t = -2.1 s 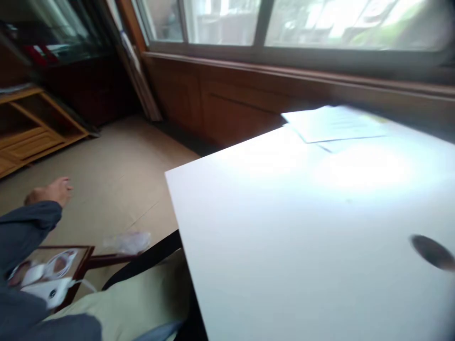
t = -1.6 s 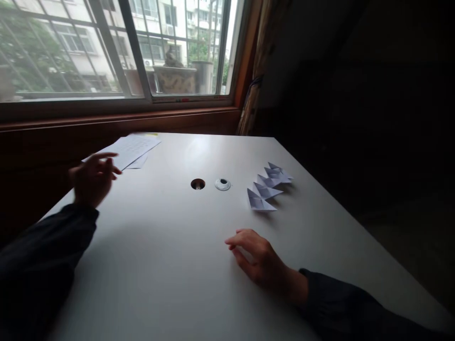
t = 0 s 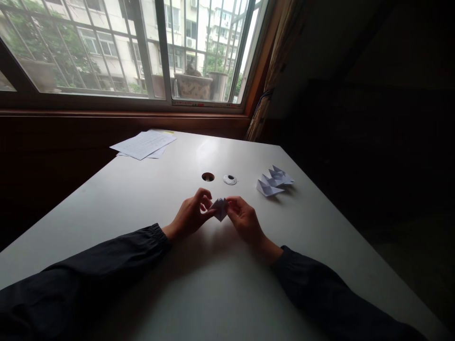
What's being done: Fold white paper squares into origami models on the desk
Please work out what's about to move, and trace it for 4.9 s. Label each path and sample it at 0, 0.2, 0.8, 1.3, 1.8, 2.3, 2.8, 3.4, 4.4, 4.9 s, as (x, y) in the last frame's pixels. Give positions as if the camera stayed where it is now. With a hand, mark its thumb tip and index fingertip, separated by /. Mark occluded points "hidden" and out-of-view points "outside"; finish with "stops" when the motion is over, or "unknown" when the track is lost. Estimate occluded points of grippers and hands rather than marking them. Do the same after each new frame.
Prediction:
white origami paper boat: (220, 208) (223, 208) (217, 202) (216, 199) (222, 200) (222, 194) (218, 186) (219, 188) (217, 194) (217, 193)
left hand: (219, 210)/(212, 200) (219, 207)/(214, 200) (216, 204)/(214, 196) (216, 202)/(210, 199) (216, 202)/(214, 202) (219, 202)/(221, 187) (211, 184)/(210, 184) (218, 195)/(215, 183) (211, 195)/(214, 193) (209, 195)/(216, 192)
right hand: (226, 207)/(224, 202) (229, 203)/(227, 200) (222, 210)/(218, 198) (220, 202)/(215, 198) (230, 195)/(219, 201) (221, 199)/(226, 204) (225, 190)/(225, 182) (226, 195)/(224, 193) (219, 207)/(222, 182) (217, 203)/(218, 195)

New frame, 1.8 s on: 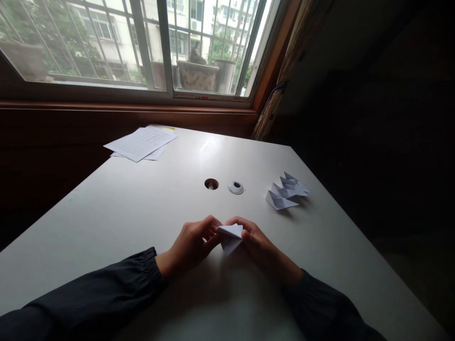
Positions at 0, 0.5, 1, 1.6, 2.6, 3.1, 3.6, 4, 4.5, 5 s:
white origami paper boat: (230, 237) (231, 227) (225, 213) (227, 217) (224, 229) (225, 228) (222, 231) (217, 226) (212, 230) (212, 231)
left hand: (222, 235)/(220, 232) (226, 237)/(229, 215) (216, 211)/(215, 208) (226, 226)/(221, 206) (218, 234)/(220, 224) (215, 233)/(223, 223) (215, 231)/(217, 221) (210, 228)/(218, 225) (211, 228)/(218, 225) (205, 220)/(215, 219)
right hand: (242, 232)/(226, 230) (229, 231)/(235, 233) (233, 217)/(233, 203) (235, 224)/(232, 220) (228, 251)/(230, 207) (223, 240)/(225, 224) (233, 237)/(231, 207) (230, 244)/(236, 204) (223, 239)/(234, 211) (227, 236)/(232, 208)

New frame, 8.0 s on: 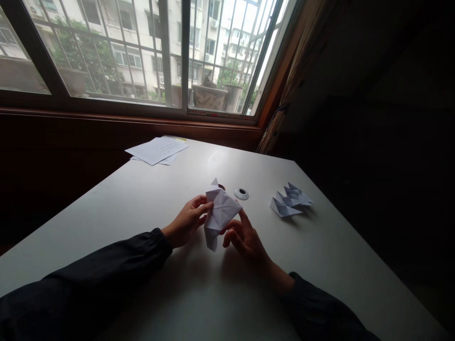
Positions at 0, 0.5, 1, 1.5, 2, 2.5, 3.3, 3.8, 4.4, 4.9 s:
white origami paper boat: (221, 211) (219, 219) (221, 216) (221, 219) (222, 217) (219, 211) (227, 216) (225, 219) (229, 228) (228, 222)
left hand: (216, 203)/(216, 202) (218, 208)/(221, 205) (221, 220)/(222, 204) (220, 219)/(217, 197) (217, 210)/(218, 203) (219, 215)/(217, 196) (219, 220)/(219, 197) (211, 213)/(215, 196) (222, 223)/(228, 213) (218, 236)/(226, 196)
right hand: (229, 230)/(233, 203) (228, 231)/(230, 207) (235, 221)/(232, 218) (234, 220)/(232, 214) (246, 218)/(227, 211) (230, 221)/(229, 204) (232, 220)/(231, 202) (243, 220)/(233, 207) (245, 221)/(233, 201) (237, 217)/(230, 203)

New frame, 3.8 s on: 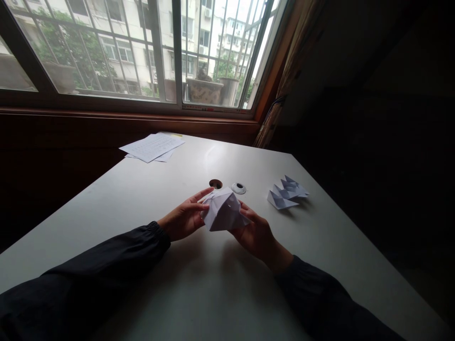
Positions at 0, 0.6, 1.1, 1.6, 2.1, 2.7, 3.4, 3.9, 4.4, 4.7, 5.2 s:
white origami paper boat: (224, 210) (228, 219) (226, 213) (228, 223) (214, 214) (221, 223) (213, 217) (216, 212) (225, 214) stops
left hand: (210, 205)/(213, 188) (220, 214)/(226, 204) (217, 226)/(224, 188) (219, 218)/(221, 208) (216, 206)/(214, 205) (216, 228)/(222, 219) (216, 213)/(220, 211) (215, 204)/(214, 205) (217, 230)/(228, 204) (218, 224)/(225, 200) (221, 229)/(224, 198)
right hand: (242, 210)/(231, 199) (243, 211)/(231, 193) (236, 208)/(228, 195) (239, 211)/(228, 199) (239, 203)/(235, 204) (243, 204)/(242, 198) (229, 230)/(222, 230) (230, 223)/(223, 218) (228, 224)/(218, 216) (234, 223)/(220, 212) (235, 220)/(226, 215)

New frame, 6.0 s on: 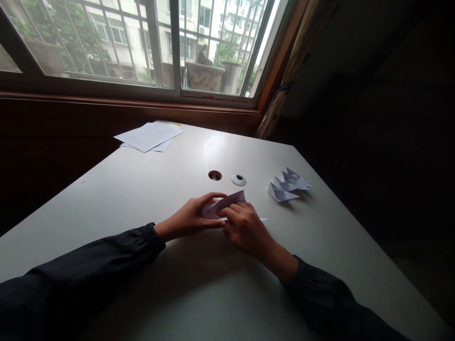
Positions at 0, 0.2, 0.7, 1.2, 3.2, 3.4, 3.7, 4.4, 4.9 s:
white origami paper boat: (227, 206) (229, 206) (227, 200) (230, 192) (157, 168) (157, 169) (162, 166) (154, 158) (154, 158)
white origami paper boat: (282, 194) (282, 194) (282, 194) (282, 194) (282, 194) (282, 194) (292, 200) (242, 220) (235, 219)
left hand: (225, 225)/(227, 199) (220, 206)/(222, 197) (215, 199)/(218, 191) (211, 196)/(213, 190) (159, 167)/(160, 163) (164, 187)/(165, 171) (159, 184)/(163, 166) (226, 218)/(228, 214) (228, 222)/(225, 217)
right hand: (228, 222)/(221, 220) (227, 226)/(219, 223) (237, 214)/(230, 214) (255, 202)/(255, 197) (265, 197)/(259, 194) (289, 199)/(289, 189) (294, 204)/(290, 201) (243, 219)/(246, 202) (241, 217)/(232, 209)

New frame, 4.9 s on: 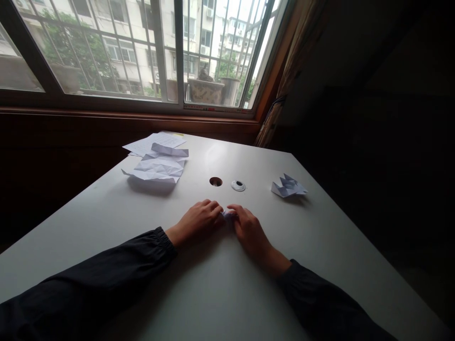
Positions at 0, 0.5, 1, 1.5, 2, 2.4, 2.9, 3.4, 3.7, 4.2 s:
white origami paper boat: (227, 215) (229, 206) (224, 204) (216, 207) (220, 202) (226, 203) (220, 198) (222, 201) (223, 200) (225, 198)
left hand: (224, 220)/(222, 216) (226, 210)/(221, 201) (221, 205)/(218, 199) (216, 198)/(215, 206) (221, 210)/(217, 206) (224, 210)/(227, 213) (220, 205)/(221, 200) (219, 203)/(221, 210) (218, 203)/(221, 208) (223, 213)/(223, 212)
right hand: (235, 216)/(228, 209) (239, 207)/(237, 205) (235, 213)/(230, 198) (222, 223)/(225, 205) (224, 217)/(231, 206) (225, 213)/(231, 214) (234, 206)/(232, 199) (225, 217)/(227, 204) (221, 224)/(235, 191) (224, 213)/(225, 216)

